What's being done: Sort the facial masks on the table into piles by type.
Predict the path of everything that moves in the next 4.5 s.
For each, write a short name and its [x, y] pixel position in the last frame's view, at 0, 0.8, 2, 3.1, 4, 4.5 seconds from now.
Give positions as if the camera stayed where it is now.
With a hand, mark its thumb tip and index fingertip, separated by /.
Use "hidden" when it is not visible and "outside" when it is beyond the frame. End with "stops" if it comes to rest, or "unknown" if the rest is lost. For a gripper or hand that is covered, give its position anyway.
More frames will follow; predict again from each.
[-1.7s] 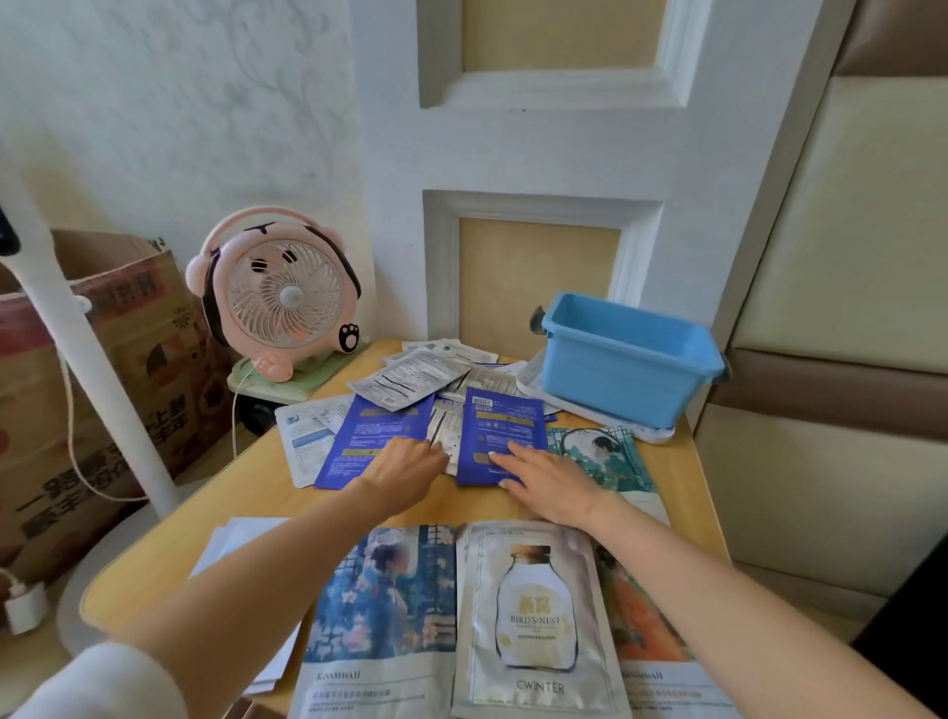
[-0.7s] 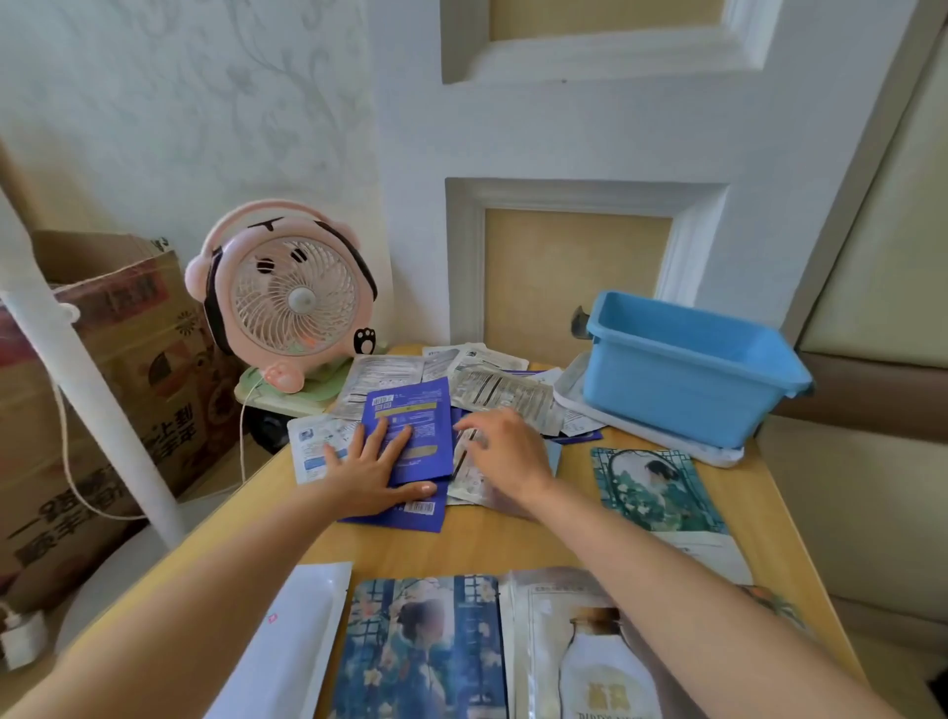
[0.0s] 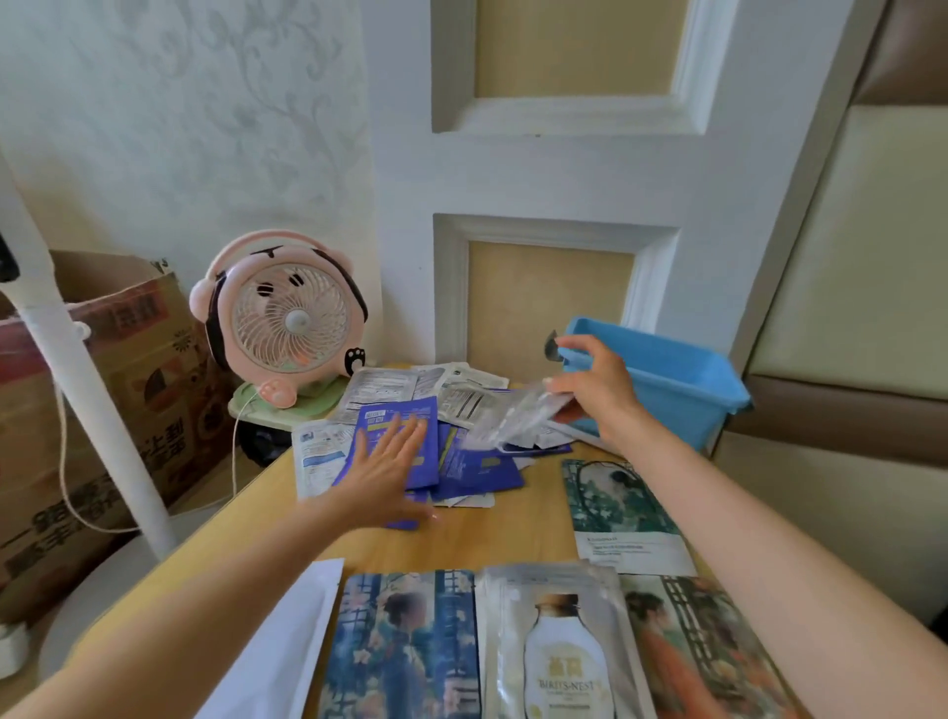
silver bird's nest mask packet: [515, 418] [569, 683] [565, 674] stops
white mask packet with teal label: hidden hidden hidden [440, 425] [224, 664] [243, 662]
left hand: [455, 515]/[426, 419] [520, 677]/[512, 673] [436, 486]/[431, 466] [431, 425]/[437, 406] [217, 634]/[188, 619] [245, 577]/[195, 580]
right hand: [552, 385]/[550, 358] [588, 601]/[570, 568] [538, 442]/[548, 440] [524, 408]/[526, 412] [485, 489]/[490, 492] [486, 474]/[482, 486]

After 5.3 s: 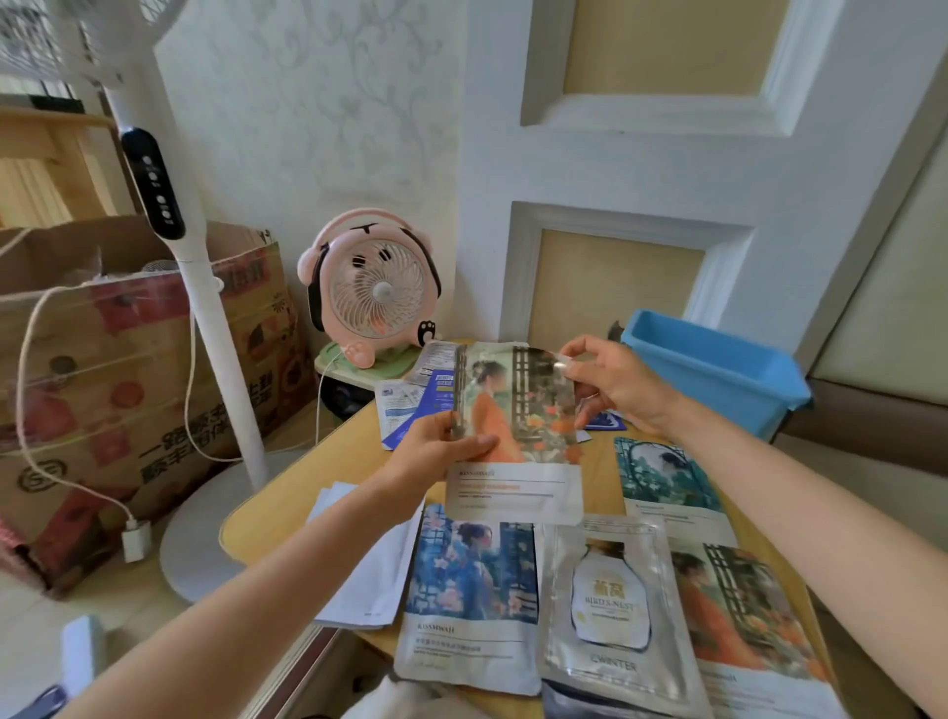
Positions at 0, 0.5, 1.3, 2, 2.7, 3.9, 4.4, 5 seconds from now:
orange illustrated mask packet: [515, 430] [736, 531] [768, 646] stops
blue kimono illustrated mask packet: [397, 405] [397, 405] [403, 401] [528, 388] [548, 428] [469, 582] stops
white mask packet with teal label: hidden hidden hidden hidden hidden hidden [548, 394] [569, 411]
left hand: [498, 441]/[492, 434] [500, 470]/[500, 480] [399, 409]/[388, 412] [512, 392]/[501, 375] [530, 423]/[489, 387] [447, 579]/[429, 512] [446, 584]/[430, 521] [530, 444]/[519, 428]
right hand: [554, 368]/[553, 364] [710, 483]/[696, 479] [522, 462]/[520, 453] [538, 395]/[533, 381] [563, 425]/[550, 420] [521, 461]/[522, 435] [587, 335]/[584, 341] [618, 345]/[618, 353]

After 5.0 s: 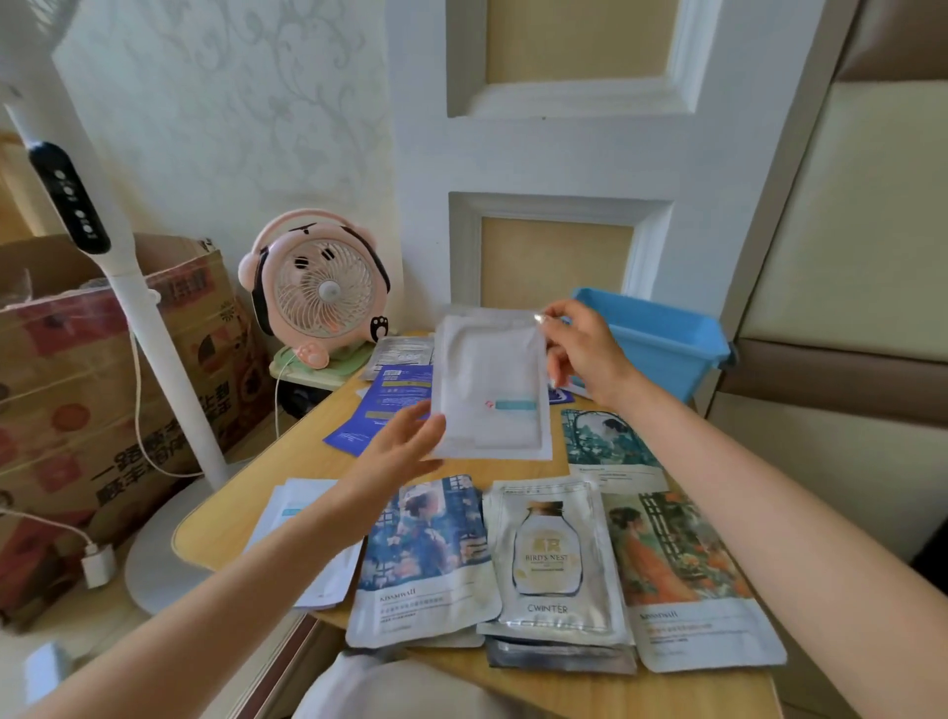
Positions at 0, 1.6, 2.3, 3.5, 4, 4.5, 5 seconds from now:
white mask packet with teal label: [492, 384] [388, 474] [306, 539] stops
silver bird's nest mask packet: [491, 369] [491, 369] [481, 366] [502, 392] [570, 534] [563, 552] [563, 553]
left hand: [455, 417]/[452, 406] [410, 564]/[419, 440] [337, 486]/[279, 436] [370, 535]/[370, 473] stops
right hand: [539, 320]/[539, 327] [401, 452]/[385, 454] [489, 397]/[501, 366] [515, 312]/[512, 318] [506, 462]/[511, 468] [503, 504]/[492, 478] [468, 423]/[482, 388]

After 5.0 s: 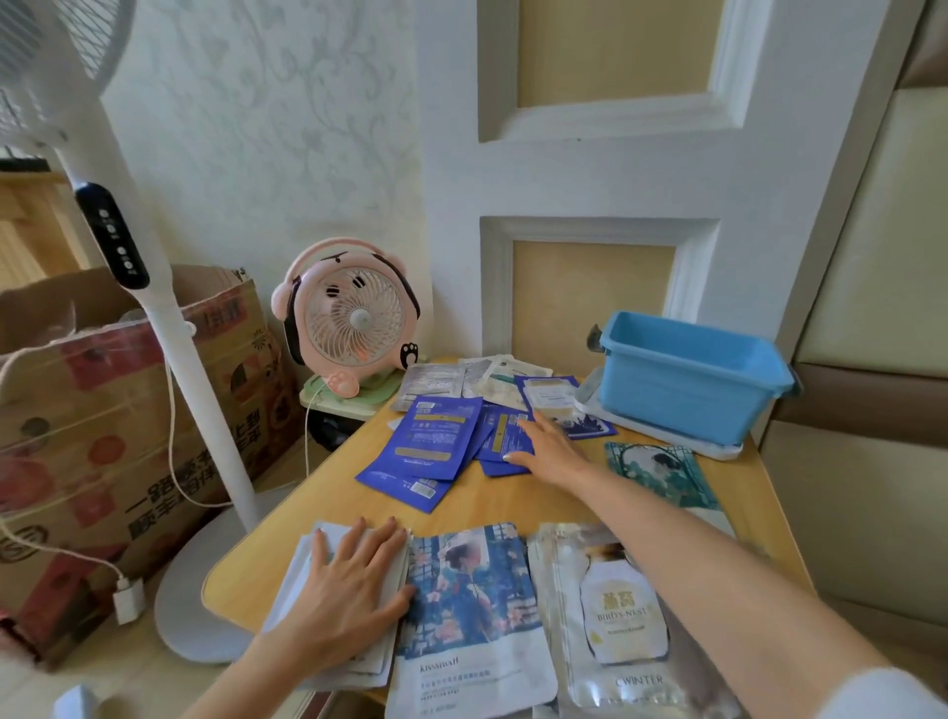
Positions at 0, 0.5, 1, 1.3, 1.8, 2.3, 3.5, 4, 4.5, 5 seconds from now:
royal blue mask packet: [507, 434] [491, 417] [552, 384] [535, 426] [574, 473] [536, 499] stops
royal blue mask packet: [560, 405] [560, 405] [560, 405] [560, 405] [560, 405] [558, 397] [573, 468] [531, 478] [531, 478] hidden
royal blue mask packet: [504, 463] [504, 463] [504, 463] [504, 463] [504, 463] [510, 427] [517, 392] [532, 375] [537, 392] [524, 468]
royal blue mask packet: [431, 436] [431, 436] [431, 436] [431, 436] [431, 436] [431, 436] [431, 436] [431, 436] [431, 436] [402, 445]
left hand: [414, 586]/[407, 515] [412, 601]/[402, 569] [511, 512]/[493, 475] [512, 451]/[504, 438] [543, 502]/[514, 508] [517, 466]/[503, 438] [481, 382]/[489, 378] [466, 334]/[474, 338] [451, 334]/[458, 338] [403, 458]/[396, 447]
right hand: [507, 460]/[521, 420] [516, 402]/[522, 413] [619, 376]/[621, 382] [549, 473]/[545, 463] [590, 443]/[590, 432] [532, 432]/[558, 423] [587, 524]/[583, 465] [564, 508]/[560, 456] [554, 412]/[554, 397] [490, 520]/[473, 479]

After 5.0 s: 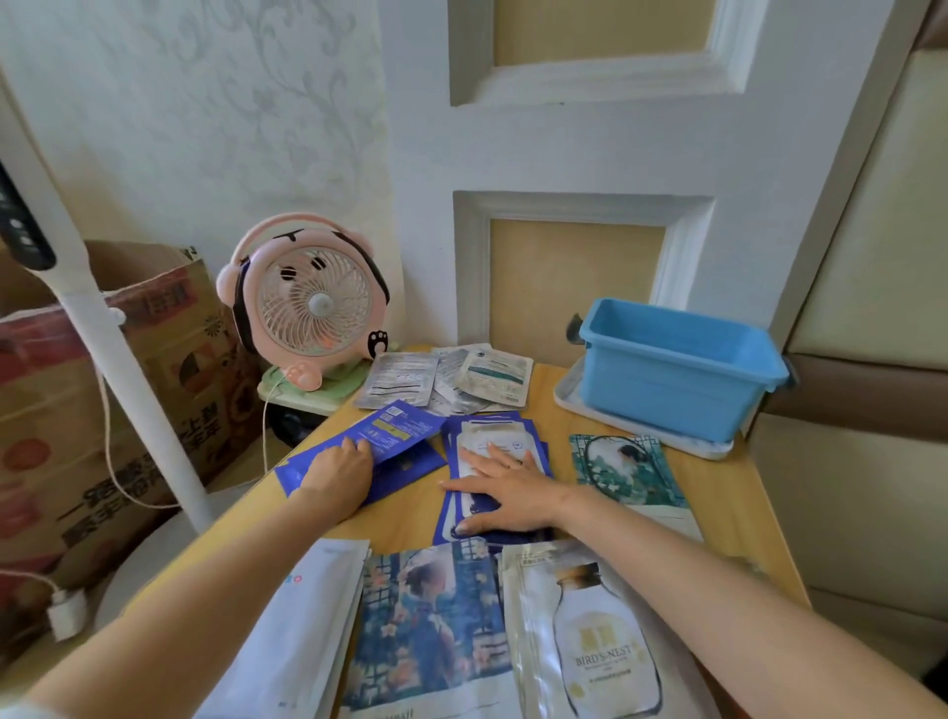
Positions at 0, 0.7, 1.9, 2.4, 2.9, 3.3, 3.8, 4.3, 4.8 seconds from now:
royal blue mask packet: [496, 474] [535, 475] hidden hidden hidden hidden hidden hidden hidden
royal blue mask packet: [363, 446] [466, 395] [513, 478] [519, 494] hidden hidden hidden hidden hidden
royal blue mask packet: [404, 468] [404, 468] [411, 398] [451, 412] [497, 477] stops
white mask packet with teal label: hidden hidden hidden hidden [397, 422] [404, 425] [412, 420] [380, 380] [457, 414]
left hand: [365, 459]/[358, 447] [439, 412]/[442, 421] [379, 378]/[388, 384] [422, 387]/[430, 402] [442, 430]/[424, 423] [399, 435]/[389, 428] [387, 440]/[389, 435] [326, 406]/[336, 410] [428, 419]/[443, 422]
right hand: [459, 531]/[442, 483] [503, 370]/[494, 377] [518, 465]/[540, 442] [524, 398]/[517, 419] [527, 466]/[541, 398] [477, 509]/[459, 463] [483, 506]/[466, 455] [479, 500]/[469, 448] [462, 394]/[463, 375]

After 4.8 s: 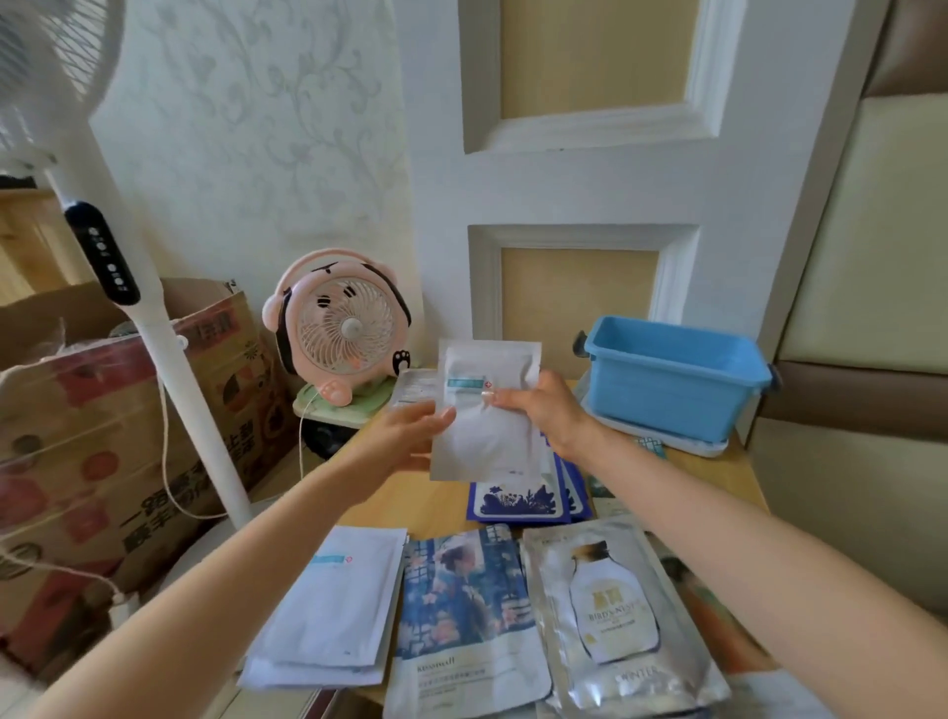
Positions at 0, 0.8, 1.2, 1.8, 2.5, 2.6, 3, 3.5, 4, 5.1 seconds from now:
white mask packet with teal label: [486, 409] [326, 587] stops
silver bird's nest mask packet: [415, 388] [415, 388] [420, 391] [376, 377] [602, 576] [622, 603] [618, 624] stops
bunch of small white mask packets: [501, 387] [501, 387] [501, 387] [501, 387] [501, 387] [501, 387] [501, 387] [501, 387] [495, 385] [380, 466]
left hand: [459, 417]/[470, 421] [333, 551]/[297, 484] [352, 601]/[356, 538] [429, 419]/[404, 394] [574, 580]/[551, 580] [608, 599]/[578, 598] [583, 609]/[559, 599] [490, 445]/[480, 461] [467, 368]/[465, 373] [352, 454]/[327, 450]
right hand: [485, 398]/[485, 383] [451, 433]/[445, 413] [442, 409]/[439, 415] [447, 402]/[425, 408] [560, 421]/[550, 423] [548, 437]/[545, 443] [528, 542]/[500, 544] [519, 443]/[512, 428] [479, 410]/[510, 375] [404, 459]/[421, 474]

